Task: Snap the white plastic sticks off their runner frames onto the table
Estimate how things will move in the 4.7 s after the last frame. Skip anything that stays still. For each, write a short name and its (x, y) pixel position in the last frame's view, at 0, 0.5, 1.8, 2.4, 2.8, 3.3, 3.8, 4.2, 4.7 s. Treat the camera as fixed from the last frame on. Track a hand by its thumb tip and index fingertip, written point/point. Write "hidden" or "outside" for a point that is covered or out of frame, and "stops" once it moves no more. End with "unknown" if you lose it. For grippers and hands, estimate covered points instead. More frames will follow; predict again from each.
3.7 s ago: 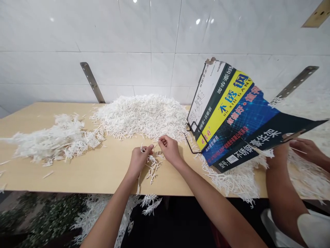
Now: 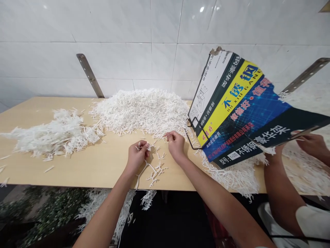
white plastic runner frame with sticks: (147, 169) (147, 167) (148, 167) (148, 165) (147, 165) (142, 170) (144, 164) (139, 167) (143, 172)
left hand: (152, 143)/(150, 148) (151, 140)/(151, 143) (154, 145)/(151, 152) (154, 143)/(151, 149) (148, 139)/(145, 141) (138, 136)/(137, 137) (148, 140)/(146, 138) (145, 143)/(139, 138) (151, 155)/(144, 147)
right hand: (165, 134)/(163, 139) (153, 141)/(153, 146) (163, 133)/(161, 138) (154, 142)/(152, 145) (169, 132)/(166, 129) (149, 160)/(150, 161) (152, 142)/(152, 142) (161, 157)/(154, 160) (141, 190)/(140, 187)

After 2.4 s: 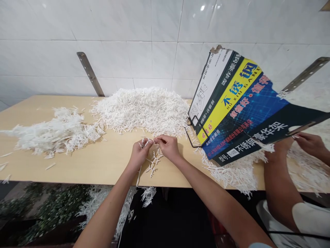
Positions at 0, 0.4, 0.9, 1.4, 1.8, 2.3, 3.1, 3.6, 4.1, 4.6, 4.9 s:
white plastic runner frame with sticks: (148, 163) (147, 163) (143, 168) (144, 162) (140, 165) (143, 169) (179, 197) (161, 198) (158, 196) (172, 202) (173, 196)
left hand: (154, 141)/(151, 147) (148, 137)/(145, 139) (139, 134)/(137, 135) (148, 138)/(146, 136) (145, 140)/(140, 136) (152, 152)/(144, 144) (166, 218)/(170, 209) (142, 196)/(153, 192) (153, 178)/(159, 174) (160, 185)/(159, 186) (156, 191)/(156, 180)
right hand: (154, 140)/(153, 143) (169, 130)/(166, 127) (150, 158)/(151, 159) (152, 140)/(152, 140) (161, 154)/(155, 157) (141, 187)/(140, 183) (198, 167)/(195, 166) (212, 200)/(205, 196) (165, 189)/(161, 187) (184, 170)/(181, 176) (180, 170)/(181, 175)

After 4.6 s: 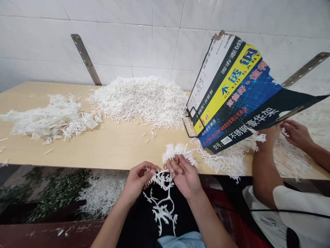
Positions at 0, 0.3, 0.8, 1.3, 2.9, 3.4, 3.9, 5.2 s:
white plastic runner frame with sticks: (167, 183) (168, 177) (164, 181) (161, 186) (182, 155) (187, 155) (183, 157) (186, 158)
left hand: (156, 169)/(155, 170) (153, 172)/(153, 164) (155, 161)/(151, 172) (165, 166)/(161, 175) (156, 136)/(157, 132) (153, 138)/(154, 141) (166, 143)/(169, 141) (162, 144)/(157, 150)
right hand: (179, 154)/(176, 161) (176, 154)/(177, 159) (178, 179)/(177, 181) (170, 171)/(167, 165) (167, 143)/(175, 151) (174, 141)/(175, 147) unknown

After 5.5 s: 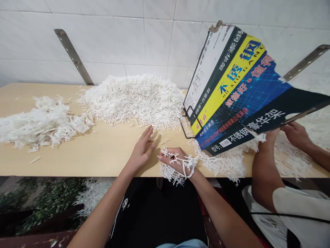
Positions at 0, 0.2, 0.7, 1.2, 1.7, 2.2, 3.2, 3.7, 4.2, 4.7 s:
left hand: (156, 143)/(156, 128) (160, 150)/(167, 139) (156, 148)/(158, 150) (163, 150)/(164, 151) (160, 151)/(159, 160) (158, 152)/(159, 159) (160, 143)/(158, 152) (154, 140)/(157, 132) (170, 155)/(167, 155) (168, 146)/(166, 154)

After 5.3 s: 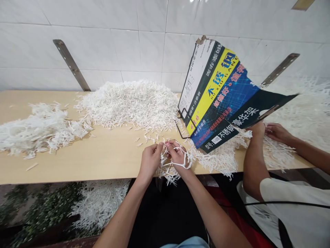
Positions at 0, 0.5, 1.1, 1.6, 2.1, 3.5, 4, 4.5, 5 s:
white plastic runner frame with sticks: (173, 162) (172, 161) (172, 162) (171, 163) (171, 163) (175, 167) (178, 168) (175, 164) (176, 163)
left hand: (164, 141)/(161, 155) (160, 139)/(154, 152) (160, 139)/(154, 153) (159, 137)/(160, 154) (161, 137)/(155, 153) (152, 133)/(157, 133) (148, 137)/(150, 140) (138, 116)/(143, 122) (167, 148)/(170, 153)
right hand: (166, 143)/(165, 145) (160, 152)/(160, 152) (157, 154)/(157, 153) (159, 157)/(160, 159) unknown

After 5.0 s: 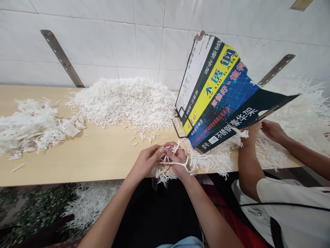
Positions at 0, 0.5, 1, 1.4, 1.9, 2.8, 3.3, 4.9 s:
white plastic runner frame with sticks: (172, 163) (169, 165) (167, 166) (167, 165) (170, 167) (166, 161) (165, 168) (162, 163)
left hand: (163, 148)/(165, 152) (157, 147)/(159, 154) (158, 148)/(156, 157) (154, 146)/(152, 156) (158, 153)/(159, 140) (153, 152)/(152, 157) (157, 156)/(155, 162) (152, 147)/(152, 140)
right hand: (164, 148)/(164, 147) (163, 148)/(163, 150) (160, 151)/(160, 150) (160, 151)/(159, 151) (160, 149)/(161, 160) (164, 145)/(162, 149) (165, 143)/(165, 149) (154, 152)/(154, 148)

